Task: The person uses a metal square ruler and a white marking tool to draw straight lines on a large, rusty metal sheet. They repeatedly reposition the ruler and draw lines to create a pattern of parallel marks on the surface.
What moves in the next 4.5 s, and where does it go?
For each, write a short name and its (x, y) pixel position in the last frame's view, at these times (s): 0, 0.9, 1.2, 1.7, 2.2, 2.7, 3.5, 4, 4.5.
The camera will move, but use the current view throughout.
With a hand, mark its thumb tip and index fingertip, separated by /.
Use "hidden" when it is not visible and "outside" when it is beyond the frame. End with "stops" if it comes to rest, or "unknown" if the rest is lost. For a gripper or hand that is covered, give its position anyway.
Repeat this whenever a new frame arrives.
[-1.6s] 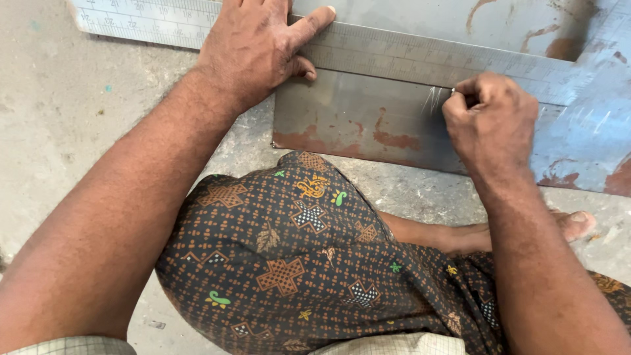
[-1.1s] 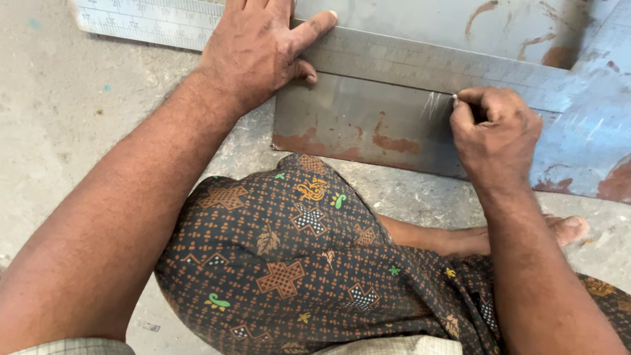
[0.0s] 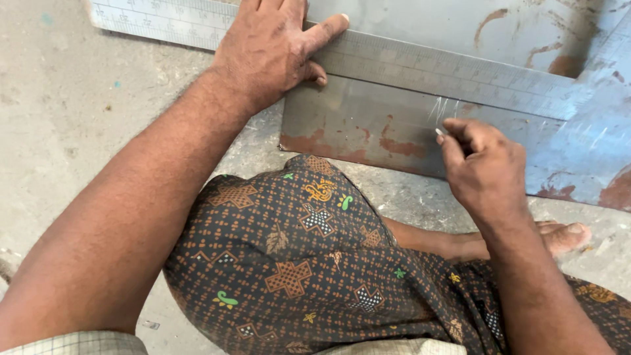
small white marking chalk: (439, 132) (470, 105) (443, 98) (442, 97) (441, 95) (428, 126) (424, 115) (428, 94) (409, 137)
right hand: (445, 136)/(448, 124) (475, 109)/(472, 104) (452, 101)/(454, 96) (446, 102)/(449, 99) (450, 103)/(450, 102) (437, 128)/(435, 124) (435, 119)/(434, 113) (439, 101)/(437, 98) (422, 137)/(418, 134)

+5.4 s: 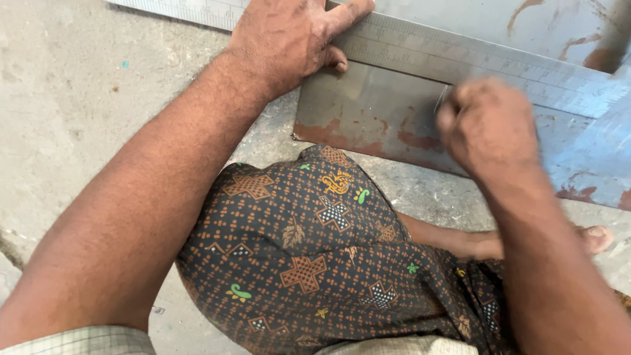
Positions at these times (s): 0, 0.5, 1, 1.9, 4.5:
steel L-shaped square ruler: (408, 48) (414, 47) (319, 12) (280, 18) (297, 17)
small white marking chalk: (567, 93) outside (550, 44) (478, 33) (352, 61)
left hand: (345, 67)/(366, 0) (346, 66)/outside (231, 24)/outside (190, 32)/outside (221, 15)/(201, 1)
right hand: (446, 117)/(450, 121) (630, 82)/(626, 76) (552, 54)/(562, 43) (483, 37)/(485, 29) (360, 64)/(363, 61)

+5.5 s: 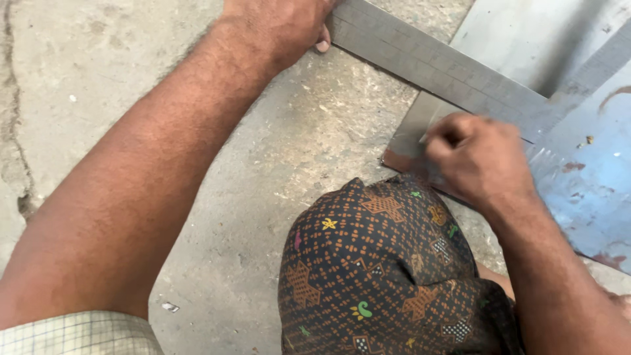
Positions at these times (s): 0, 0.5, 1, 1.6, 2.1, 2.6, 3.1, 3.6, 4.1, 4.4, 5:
steel L-shaped square ruler: hidden hidden (398, 50) (393, 44) (395, 43) (396, 42) (395, 42) (395, 40) (395, 41) (389, 37) (355, 12)
small white marking chalk: (424, 139) (449, 100) (431, 133) (412, 169) (413, 166) (415, 163) (434, 165) (431, 168) (449, 200) (561, 129) (566, 80)
right hand: (437, 142)/(430, 137) (460, 109)/(458, 104) (434, 148)/(441, 150) (422, 174)/(420, 167) (422, 172)/(420, 165) (428, 171)/(422, 166) (446, 172)/(443, 167) (442, 175)/(438, 173) (455, 202)/(455, 195) (565, 142)/(576, 135) (562, 95)/(572, 82)

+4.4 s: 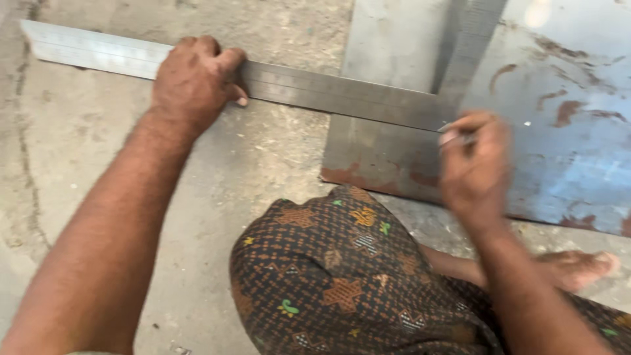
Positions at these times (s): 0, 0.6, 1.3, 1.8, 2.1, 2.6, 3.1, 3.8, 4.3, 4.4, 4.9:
steel L-shaped square ruler: (298, 89) (251, 84) (209, 78) (211, 77) (212, 77) (212, 74) (215, 73) (263, 72) (563, 104) (589, 104) (552, 93)
small white marking chalk: (444, 129) (435, 89) (374, 87) (373, 90) (374, 90) (373, 89) (378, 87) (437, 75) outside outside outside
left hand: (243, 99)/(236, 63) (196, 91)/(187, 48) (143, 86)/(133, 39) (149, 84)/(135, 44) (151, 82)/(137, 46) (150, 81)/(141, 38) (153, 80)/(140, 40) (179, 84)/(167, 49) (481, 114)/(487, 72) (494, 119)/(509, 67) (451, 108)/(462, 54)
right hand: (450, 138)/(456, 131) (436, 101)/(440, 90) (378, 91)/(377, 85) (377, 95)/(377, 88) (377, 95)/(378, 89) (377, 93)/(377, 87) (382, 92)/(382, 85) (440, 88)/(441, 79) outside outside outside

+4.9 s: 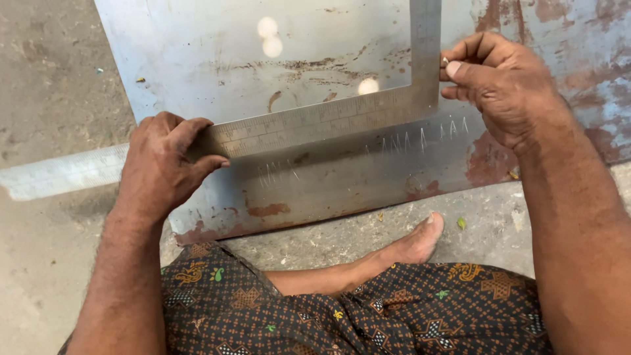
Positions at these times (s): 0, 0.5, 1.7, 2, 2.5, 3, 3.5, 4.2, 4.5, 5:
steel L-shaped square ruler: (281, 129) (266, 126) (291, 115) (312, 114) (320, 115) (312, 114) (304, 114) (286, 116) (283, 118) (280, 118)
small white marking chalk: (446, 61) (448, 58) (584, 14) hidden hidden hidden hidden hidden hidden hidden
left hand: (224, 164)/(206, 124) (211, 158)/(191, 119) (230, 159)/(203, 113) (236, 161)/(206, 104) (237, 160)/(213, 106) (232, 158)/(210, 104) (228, 160)/(206, 104) (214, 160)/(192, 105) stops
right hand: (452, 68)/(451, 57) (451, 63)/(454, 53) (590, 45)/(580, 42) outside outside outside/(604, 2) (608, 71)/(578, 3) (551, 42)/(517, 12) (543, 42)/(516, 14) (545, 38)/(511, 15)

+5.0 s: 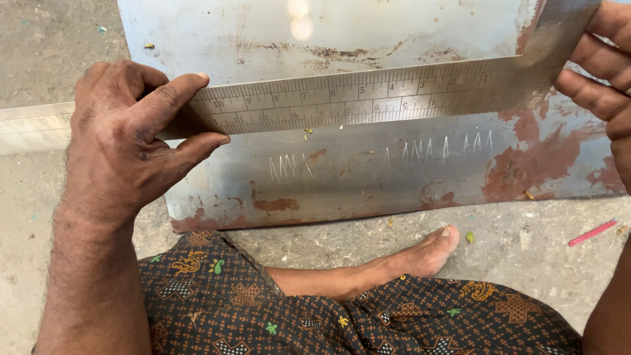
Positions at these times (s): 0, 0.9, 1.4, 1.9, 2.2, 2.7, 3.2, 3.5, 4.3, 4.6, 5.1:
steel L-shaped square ruler: (301, 104) (260, 134) (263, 136) (265, 138) (272, 137) (275, 137) (272, 137) (272, 137) (251, 139) (267, 134) (271, 131)
small white marking chalk: hidden (455, 86) (428, 92) (426, 94) (437, 93) (435, 95) (433, 95) (427, 102) (286, 249) (287, 233) (290, 227)
left hand: (222, 145)/(202, 83) (200, 165)/(188, 121) (207, 163)/(195, 119) (210, 166)/(193, 125) (219, 163)/(199, 126) (220, 164)/(201, 127) (220, 164)/(202, 124) (218, 163)/(203, 124) (214, 159)/(200, 124) stops
right hand: (609, 42)/(567, 13) (461, 90)/(461, 80) (432, 95)/(432, 87) (430, 98)/(430, 89) (441, 95)/(444, 87) (440, 98)/(442, 88) (440, 97)/(439, 90) (434, 106)/(436, 97) (292, 252)/(295, 243) (293, 232)/(297, 223) (299, 226)/(297, 214)

